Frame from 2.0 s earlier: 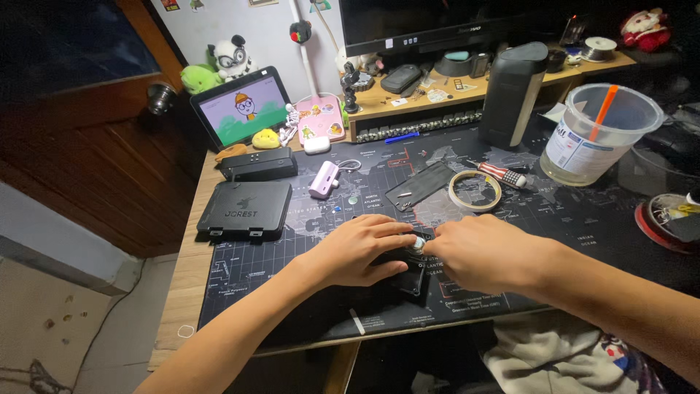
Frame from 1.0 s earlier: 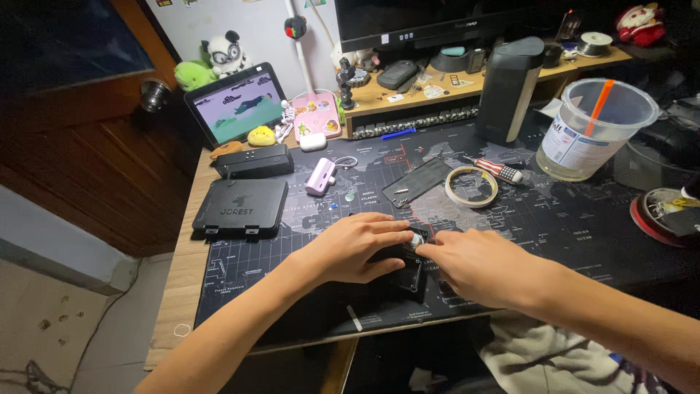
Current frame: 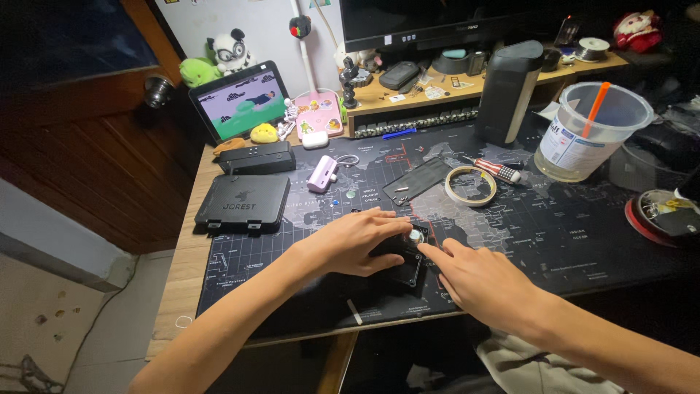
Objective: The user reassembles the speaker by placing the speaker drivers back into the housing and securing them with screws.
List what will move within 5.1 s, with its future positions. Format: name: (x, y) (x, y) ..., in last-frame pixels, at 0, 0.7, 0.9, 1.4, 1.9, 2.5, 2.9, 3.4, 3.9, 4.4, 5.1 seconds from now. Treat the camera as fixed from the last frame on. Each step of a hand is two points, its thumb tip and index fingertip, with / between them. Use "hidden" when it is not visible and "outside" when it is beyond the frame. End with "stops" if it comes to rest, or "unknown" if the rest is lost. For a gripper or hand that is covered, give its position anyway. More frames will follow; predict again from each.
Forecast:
black speaker housing with drivers and green circuit board: (398, 254) (397, 256) (397, 257) (399, 259) (393, 254) (382, 264) stops
black and orange screwdriver: hidden hidden hidden hidden hidden (425, 239) (431, 237) (487, 230) (444, 241) (398, 262) (403, 256)
left hand: (402, 262)/(406, 236) (404, 264)/(412, 233) (404, 266)/(413, 232) (405, 267)/(413, 233) (400, 264)/(412, 223) (390, 215)/(398, 215) (384, 209)/(399, 202) (383, 207)/(394, 203) (385, 220)/(406, 214) (392, 233)/(402, 237) (394, 227)/(404, 235)
right hand: (441, 275)/(421, 245) (446, 282)/(422, 246) (448, 282)/(423, 245) (441, 281)/(423, 246) (442, 246)/(424, 243) (408, 239)/(406, 226) (423, 234)/(428, 218) (467, 228)/(476, 221) (435, 243)/(442, 236) (411, 258)/(414, 254) (407, 256)/(416, 252)

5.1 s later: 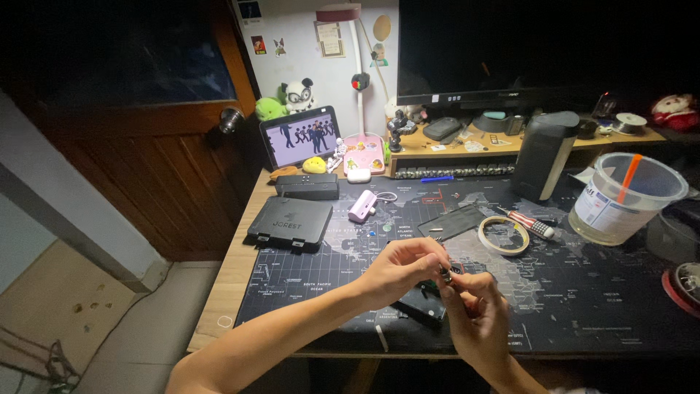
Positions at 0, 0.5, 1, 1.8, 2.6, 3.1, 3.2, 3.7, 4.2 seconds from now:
black speaker housing with drivers and green circuit board: (419, 301) (419, 301) (419, 301) (419, 301) (419, 301) (434, 282) (434, 281) (429, 279) (426, 277)
black and orange screwdriver: (450, 280) (450, 277) (459, 276) (538, 253) (499, 261) stops
stars-and-stripes screwdriver: (530, 223) (530, 223) (530, 223) (530, 223) (530, 223) (521, 209) (520, 204) hidden hidden
left hand: (437, 258)/(445, 268) (435, 257)/(439, 267) (437, 258)/(445, 255) (434, 223)/(433, 219) (379, 213)/(377, 214) (444, 273)/(446, 262) (447, 271)/(447, 267) (438, 268)/(434, 270) (437, 265)/(436, 267)
right hand: (444, 289)/(453, 287) (444, 290)/(450, 290) (448, 283)/(452, 277) (508, 251)/(506, 232) (495, 257)/(493, 245) (519, 219)/(517, 201) (518, 214)/(515, 193) (481, 304)/(463, 284) (466, 287)/(469, 294)

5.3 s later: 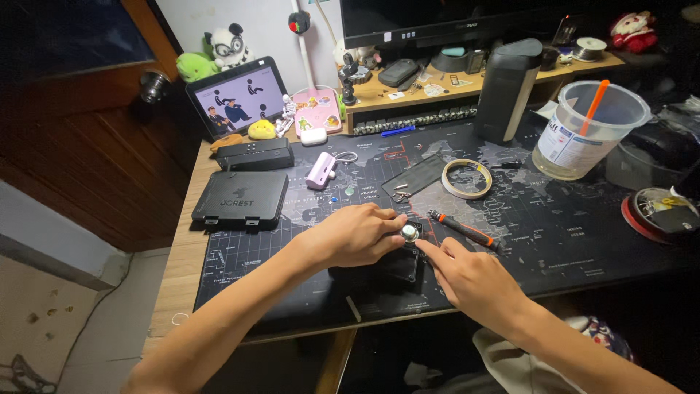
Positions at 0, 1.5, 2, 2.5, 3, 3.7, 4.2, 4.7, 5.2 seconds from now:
black speaker housing with drivers and green circuit board: (389, 250) (388, 251) (388, 247) (381, 225) (369, 223) (383, 216) stops
black speaker cover shell: hidden hidden hidden hidden hidden (355, 187) (338, 175) (346, 172) (356, 167)
left hand: (402, 241)/(402, 226) (400, 247)/(403, 222) (390, 240)/(389, 231) (386, 211)/(382, 213) (373, 195)/(371, 210) (362, 199)/(367, 199) (355, 168)/(360, 162) (356, 179)/(350, 156) (370, 195)/(354, 151)
right hand: (439, 269)/(420, 241) (438, 253)/(430, 253) (439, 250)/(428, 235) (420, 224)/(412, 202) (410, 211)/(407, 200) (414, 205)/(413, 197) (413, 204)/(415, 195) (417, 203)/(415, 194) (412, 200)/(405, 177)

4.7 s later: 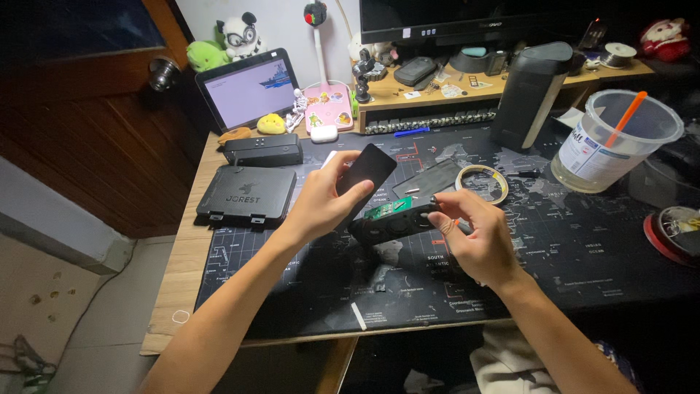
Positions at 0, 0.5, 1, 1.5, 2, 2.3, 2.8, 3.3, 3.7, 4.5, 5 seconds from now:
black speaker housing with drivers and green circuit board: (396, 221) (396, 220) (396, 221) (397, 219) (396, 229) (403, 227) (407, 229) stops
black speaker cover shell: (363, 180) (375, 177) (376, 180) (378, 184) (384, 202) (375, 202) stops
left hand: (370, 184)/(364, 159) (384, 201)/(369, 155) (389, 208)/(373, 157) (385, 203)/(376, 163) (395, 228)/(379, 196) (410, 258)/(401, 207) (407, 256)/(406, 213) (407, 254)/(404, 223) (405, 257)/(405, 217) stops
right hand: (432, 212)/(431, 202) (428, 210)/(422, 185) (428, 210)/(421, 190) (429, 208)/(421, 191) (427, 206)/(418, 196) (420, 214)/(417, 197) (408, 226)/(417, 211) (413, 230)/(419, 216) (419, 230)/(417, 215) (423, 228)/(416, 213) (411, 232)/(416, 218)

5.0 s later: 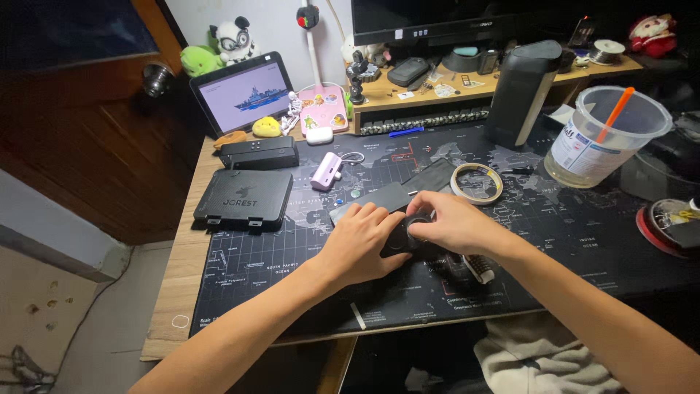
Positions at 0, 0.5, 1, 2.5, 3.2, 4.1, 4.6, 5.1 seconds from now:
black speaker housing with drivers and green circuit board: (400, 234) (400, 237) (402, 234) (389, 242) (391, 243) (400, 240) stops
left hand: (403, 258)/(403, 216) (403, 259)/(403, 221) (403, 259)/(401, 220) (378, 264)/(397, 224) (377, 264)/(399, 224) (379, 265)/(396, 224) (380, 269)/(391, 230) (377, 266)/(392, 229)
right hand: (407, 232)/(411, 218) (409, 233)/(414, 222) (434, 222)/(416, 213) (435, 230)/(417, 242) (417, 243)/(424, 243) (429, 246)/(437, 236) (432, 241)/(437, 237) (445, 248)/(433, 236)

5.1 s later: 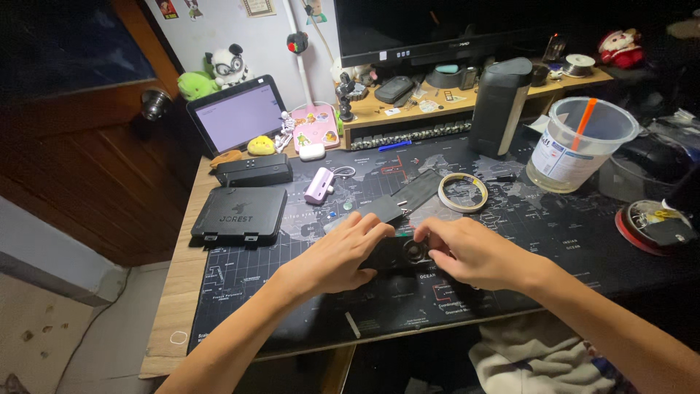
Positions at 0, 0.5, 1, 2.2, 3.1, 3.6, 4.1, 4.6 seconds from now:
black speaker housing with drivers and green circuit board: (394, 251) (391, 253) (389, 256) (382, 248) (364, 245) (366, 248) stops
left hand: (370, 274)/(383, 238) (371, 274)/(380, 242) (384, 279)/(391, 223) (370, 227)/(375, 227) (369, 222)/(373, 219) (359, 206)/(367, 199) (349, 255)/(342, 241) (333, 247)/(332, 243)
right hand: (433, 253)/(422, 242) (434, 256)/(425, 245) (430, 256)/(422, 255) (415, 271)/(413, 256) (372, 257)/(377, 243) (372, 242)/(373, 240) (374, 241)/(378, 245) (378, 241)/(384, 249)

